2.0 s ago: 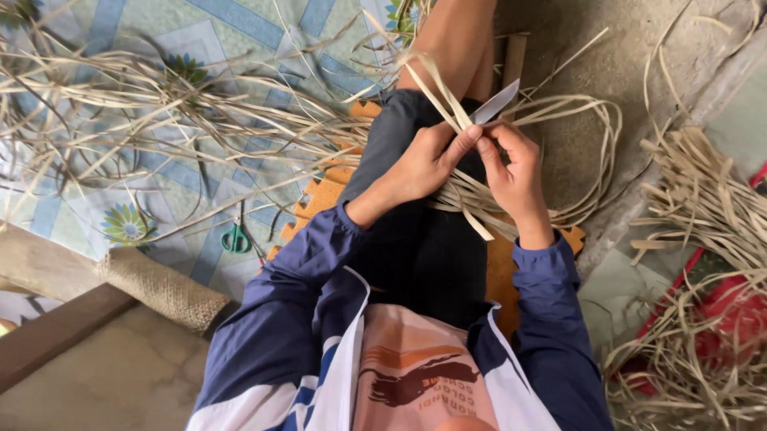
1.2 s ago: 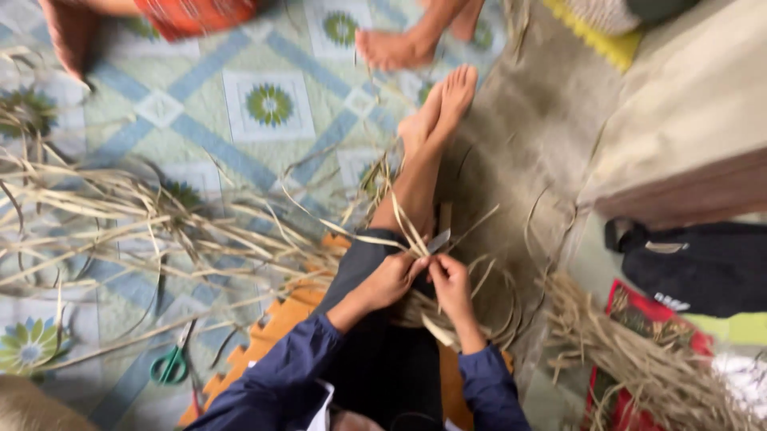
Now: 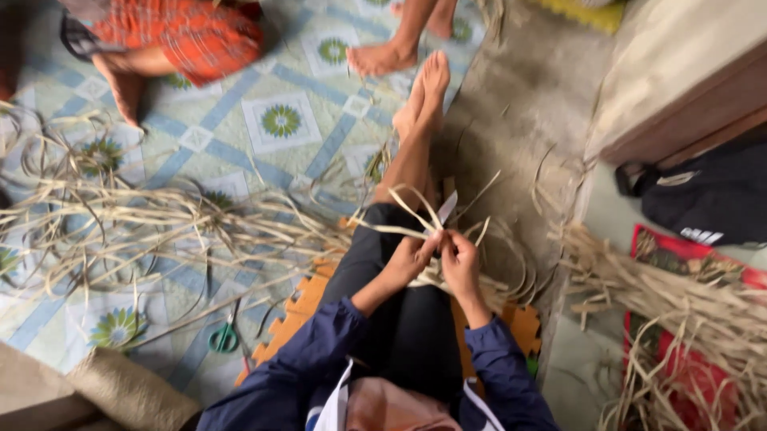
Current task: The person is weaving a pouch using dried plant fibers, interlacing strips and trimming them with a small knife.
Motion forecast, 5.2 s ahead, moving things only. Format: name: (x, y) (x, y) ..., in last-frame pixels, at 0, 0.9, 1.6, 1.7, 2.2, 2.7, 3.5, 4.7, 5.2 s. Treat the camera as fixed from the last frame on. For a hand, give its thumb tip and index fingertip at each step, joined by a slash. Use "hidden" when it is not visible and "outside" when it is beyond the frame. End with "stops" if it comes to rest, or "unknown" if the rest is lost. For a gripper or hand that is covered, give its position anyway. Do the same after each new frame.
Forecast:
small knife with teal handle: (445, 212) (410, 235) (438, 224) (440, 222) (427, 232) (378, 216) (377, 287) (396, 216) (419, 234)
small bunch of dried fiber strips: (433, 225) (412, 260) (424, 234) (426, 238) (417, 249) (447, 259) (488, 241) (436, 248) (438, 267)
left hand: (442, 237)/(434, 260) (399, 240)/(384, 271) (431, 244)/(422, 271) (437, 240)/(425, 271) (419, 247)/(400, 284) (370, 219)/(359, 259) (377, 276)/(378, 292) (387, 230)/(381, 267) (411, 248)/(399, 281)
right hand: (442, 235)/(438, 249) (445, 267)/(451, 281) (435, 244)/(434, 264) (437, 245)/(435, 264) (439, 265)/(439, 283) (509, 280)/(507, 287) (498, 249)/(493, 260) (498, 266)/(500, 281) (506, 283)/(500, 272)

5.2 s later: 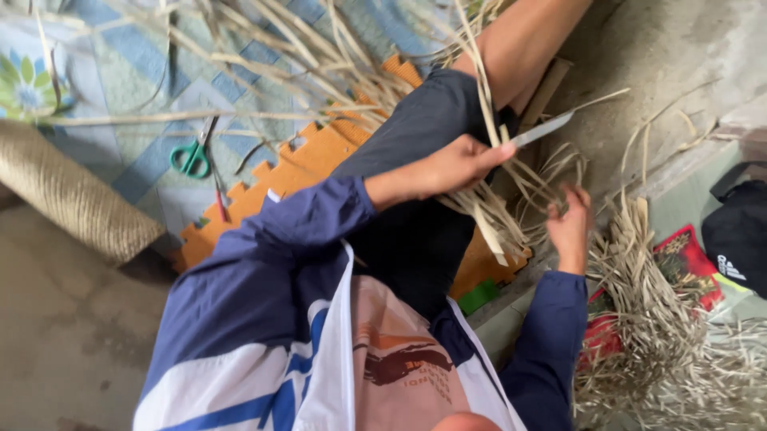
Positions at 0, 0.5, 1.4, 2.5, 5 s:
small knife with teal handle: (533, 134) (548, 175) (491, 83) (570, 192) (342, 132)
small bunch of dried fiber strips: (509, 162) (500, 165) (499, 161) (500, 191) (507, 91)
left hand: (510, 146)/(469, 174) (524, 183)/(484, 211) (471, 87)/(427, 129) (546, 209)/(501, 230) (337, 85)/(336, 97)
right hand: (556, 203)/(560, 190) (513, 187)/(507, 204) (543, 207)/(535, 215) (535, 218)/(522, 234) unknown

